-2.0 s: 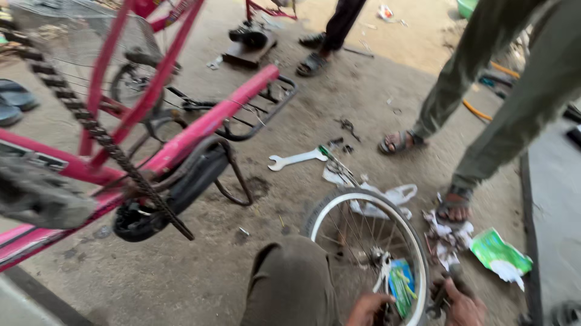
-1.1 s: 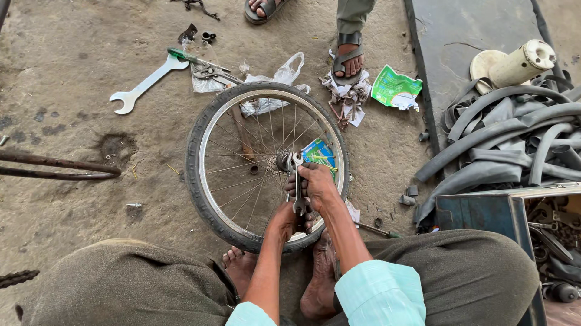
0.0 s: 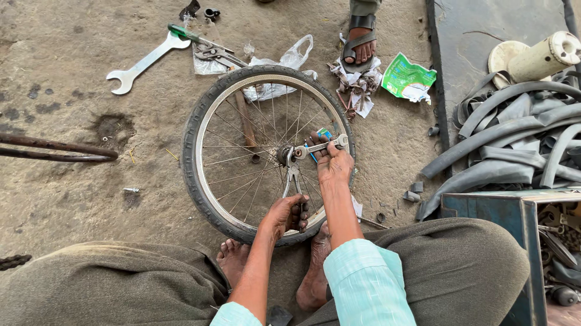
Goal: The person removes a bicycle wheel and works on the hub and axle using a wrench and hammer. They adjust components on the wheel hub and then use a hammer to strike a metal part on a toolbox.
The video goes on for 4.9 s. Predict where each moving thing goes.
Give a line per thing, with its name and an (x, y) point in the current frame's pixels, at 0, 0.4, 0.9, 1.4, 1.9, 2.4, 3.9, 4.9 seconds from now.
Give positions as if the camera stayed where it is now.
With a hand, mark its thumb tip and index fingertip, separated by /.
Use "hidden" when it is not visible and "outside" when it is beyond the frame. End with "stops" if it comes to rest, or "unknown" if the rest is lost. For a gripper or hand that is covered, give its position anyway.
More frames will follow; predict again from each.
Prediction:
bicycle wheel: (268, 156) (268, 156) (268, 156) (268, 156) (268, 156) (268, 156) (268, 156) (285, 140)
metal pliers: (292, 179) (290, 180) (294, 171) (293, 178) (291, 179) (291, 176) (262, 158) (168, 217)
small open-ended wrench: (320, 147) (317, 141) (304, 141) (289, 141) (289, 155) (281, 153) (361, 168) hidden
left hand: (301, 195)/(306, 202) (304, 197)/(305, 206) (304, 192)/(306, 201) (308, 192)/(309, 199) (307, 190)/(310, 197) (304, 189)/(310, 196) (261, 147)/(259, 161) (237, 145)/(193, 139)
right hand: (332, 143)/(331, 137) (330, 137)/(329, 132) (227, 185)/(229, 178) (290, 147)/(304, 140) (293, 162)/(302, 150) (291, 157)/(295, 142) (360, 172)/(363, 173) (337, 125)/(323, 138)

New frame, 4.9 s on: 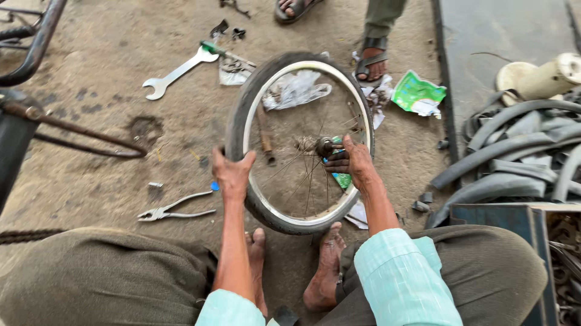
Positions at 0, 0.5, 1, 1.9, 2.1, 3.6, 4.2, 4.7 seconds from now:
bicycle wheel: (300, 143) (367, 103) (353, 94) (348, 90) (347, 91) (351, 96) (351, 101) (353, 103)
small dark axle nut: hidden hidden (377, 139) (375, 152) hidden (254, 208) stops
left hand: (254, 148)/(215, 140) (363, 102)/(338, 72) (349, 77)/(326, 44) (334, 65)/(315, 29) (334, 67)/(315, 33) (357, 89)/(335, 55) (361, 87)/(334, 56) (360, 98)/(337, 49)
right hand: (349, 134)/(335, 146) (368, 135)/(368, 131) (379, 141)/(377, 132) (376, 159)/(372, 148) (336, 186)/(334, 181) (364, 134)/(362, 130) (370, 132)/(369, 142) (367, 137)/(363, 136)

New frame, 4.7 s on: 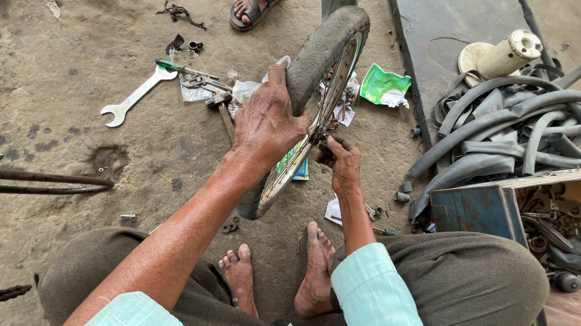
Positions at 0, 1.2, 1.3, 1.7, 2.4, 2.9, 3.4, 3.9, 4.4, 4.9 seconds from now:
bicycle wheel: (307, 113) (303, 113) (303, 114) (304, 114) (299, 116) (301, 112) (287, 133) (275, 130) (263, 130) (261, 134)
small open-ended wrench: (370, 211) (370, 211) (370, 211) (370, 211) (370, 211) (370, 211) (355, 182) (374, 97) (298, 88) (225, 67)
left hand: (310, 110)/(278, 64) (308, 118)/(277, 87) (308, 119)/(277, 88) (307, 120)/(276, 89) (301, 104)/(272, 70) (323, 85)/(295, 42) (300, 68)/(287, 62) (274, 49)/(259, 55) (263, 32)/(237, 26) (260, 35)/(250, 27)
right hand: (332, 140)/(329, 138) (323, 143)/(329, 129) (322, 143)/(327, 130) (323, 138)/(326, 132) (379, 154)/(378, 154) (357, 210)/(363, 200) (345, 207)/(349, 196) (353, 144)/(354, 138) (337, 162)/(335, 153) (321, 169)/(319, 159)

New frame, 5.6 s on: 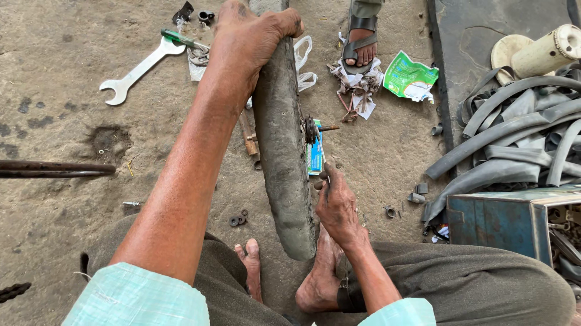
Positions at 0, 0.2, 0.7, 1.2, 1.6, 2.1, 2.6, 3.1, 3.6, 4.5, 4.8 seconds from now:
bicycle wheel: (283, 131) (285, 130) (293, 137) (339, 134) (349, 133) (340, 137) (351, 129) (355, 127) (348, 128) (335, 145) (327, 153)
left hand: (295, 23)/(286, 23) (297, 28)/(290, 33) (313, 38)/(300, 60) (376, 44)/(349, 53) (325, 42)/(336, 66) (293, 133)/(290, 132) (299, 112)/(298, 113) (337, 123)/(329, 131) (299, 146)/(298, 136) (270, 100)/(270, 67) (330, 97)/(382, 55)
right hand: (324, 185)/(325, 168) (320, 179)/(324, 166) (318, 167)/(317, 153) (324, 165)/(323, 157) (328, 161)/(325, 162) (328, 161)/(325, 157) (330, 164)/(327, 160) (331, 158)/(331, 155) (330, 159)/(325, 161) (329, 160)/(325, 152) (334, 163)/(331, 155)

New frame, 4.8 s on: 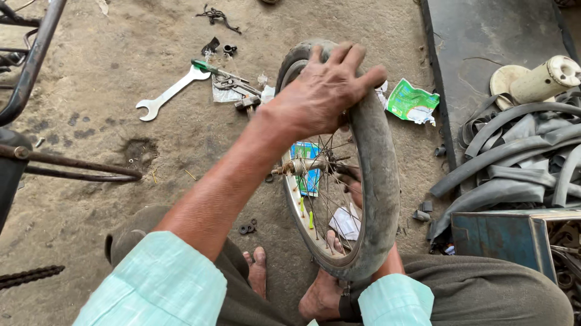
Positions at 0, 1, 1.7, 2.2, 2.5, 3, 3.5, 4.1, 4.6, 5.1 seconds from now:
bicycle wheel: (336, 163) (307, 128) (326, 135) (332, 108) (331, 97) (333, 97) (330, 97) (330, 111) (330, 108) (337, 108)
small open-ended wrench: hidden (324, 167) (344, 189) (358, 206) stops
left hand: (338, 109)/(384, 72) (338, 90)/(329, 74) (354, 101)/(348, 82) (366, 82)/(356, 63) (349, 64)/(335, 41) (356, 72)/(334, 47) (354, 72)/(335, 50) (358, 80)/(336, 58) (365, 72)/(347, 56) (375, 87)/(354, 65)
right hand: (342, 175)/(340, 167) (319, 168)/(330, 173) (349, 168)/(349, 170) (343, 161)/(346, 163) (353, 191)/(359, 196) (337, 146)/(337, 144) (343, 137)/(344, 137) (337, 151)/(337, 148) (341, 156)/(344, 147) (365, 149)/(362, 138)

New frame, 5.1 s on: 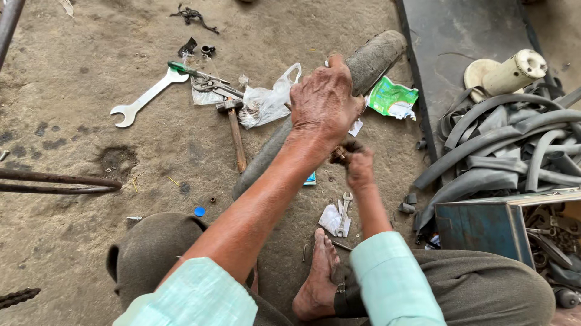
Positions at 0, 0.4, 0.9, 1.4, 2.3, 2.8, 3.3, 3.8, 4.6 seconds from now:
bicycle wheel: (320, 118) (321, 121) (327, 115) (328, 118) (316, 115) (310, 112) (307, 113) stops
left hand: (355, 97)/(334, 76) (356, 104)/(335, 80) (368, 81)/(342, 55) (365, 97)/(342, 80) (328, 98)/(314, 78) (316, 101)/(299, 71) (327, 86)/(302, 74) (339, 91)/(310, 75) (339, 101)/(309, 76)
right hand: (345, 154)/(341, 143) (342, 144)/(341, 144) (315, 178)/(305, 175) (339, 152)/(342, 153) (337, 142)/(333, 136) (319, 173)/(324, 160) (321, 161)/(323, 155) (323, 160)/(322, 162) (334, 159)/(336, 165)

